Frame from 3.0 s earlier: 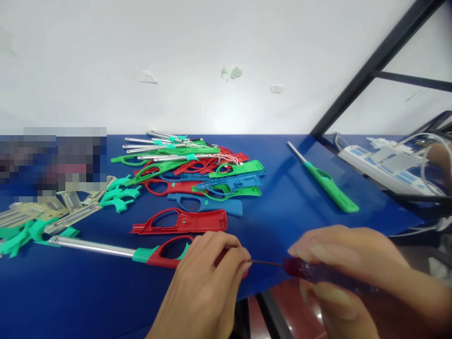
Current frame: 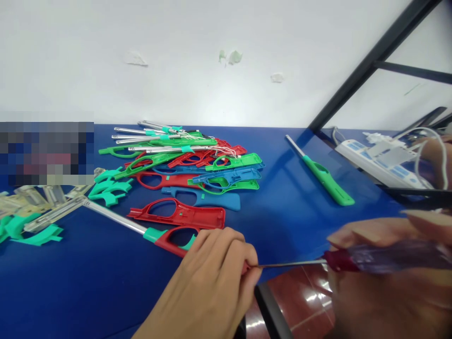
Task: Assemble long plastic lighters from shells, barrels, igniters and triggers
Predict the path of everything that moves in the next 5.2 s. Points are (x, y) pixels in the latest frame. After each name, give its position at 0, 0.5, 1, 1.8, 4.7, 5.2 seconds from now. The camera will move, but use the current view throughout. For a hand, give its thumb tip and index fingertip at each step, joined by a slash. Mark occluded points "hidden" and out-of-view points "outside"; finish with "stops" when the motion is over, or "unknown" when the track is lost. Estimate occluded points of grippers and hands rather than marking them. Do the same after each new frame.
red long lighter with metal barrel and teal collar: (160, 238) (163, 239) (163, 240) (167, 240) (142, 269) (132, 274)
screwdriver with translucent purple handle: hidden (341, 255) (337, 250) (330, 241) (274, 238) (255, 238)
left hand: (246, 260)/(254, 272) (246, 258)/(256, 277) (246, 256)/(256, 272) (249, 261)/(254, 268) (239, 252)/(236, 247) (226, 248)/(235, 247)

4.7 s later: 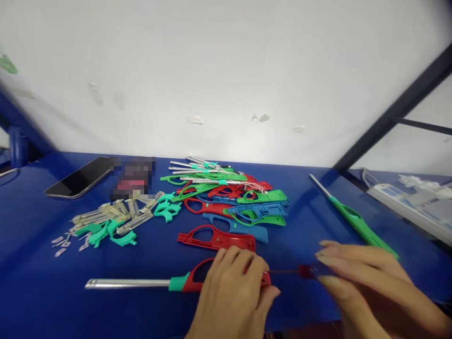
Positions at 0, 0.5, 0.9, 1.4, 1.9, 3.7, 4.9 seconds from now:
screwdriver with translucent purple handle: (307, 271) (293, 262) (294, 257) (296, 258) (301, 271) (294, 250) (280, 258)
left hand: (268, 289)/(267, 280) (256, 280)/(266, 280) (256, 279)/(264, 281) (259, 284)/(266, 279) (256, 277)/(265, 277) (259, 276)/(264, 280) (254, 266)/(264, 279)
right hand: (314, 285)/(317, 278) (291, 251)/(293, 247) (285, 247)/(284, 240) (311, 258)/(294, 234) (307, 274)/(323, 261) (310, 257)/(269, 240) (271, 258)/(265, 258)

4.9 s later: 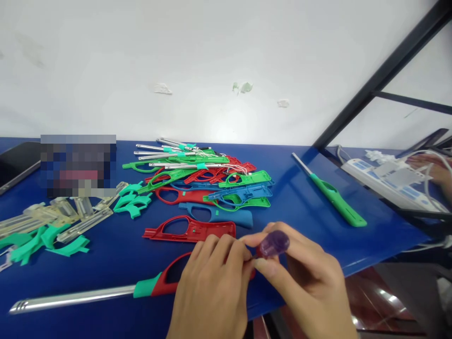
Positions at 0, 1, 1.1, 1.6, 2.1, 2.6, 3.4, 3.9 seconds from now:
screwdriver with translucent purple handle: (266, 249) (279, 259) (288, 256) (296, 263) (293, 270) (299, 269) (292, 258) (287, 270)
right hand: (254, 251)/(248, 250) (281, 257)/(314, 249) (286, 244)/(312, 234) (302, 258)/(334, 268) (311, 279)/(297, 270) (315, 270)/(303, 249) (303, 246)/(315, 223) (276, 256)/(291, 233)

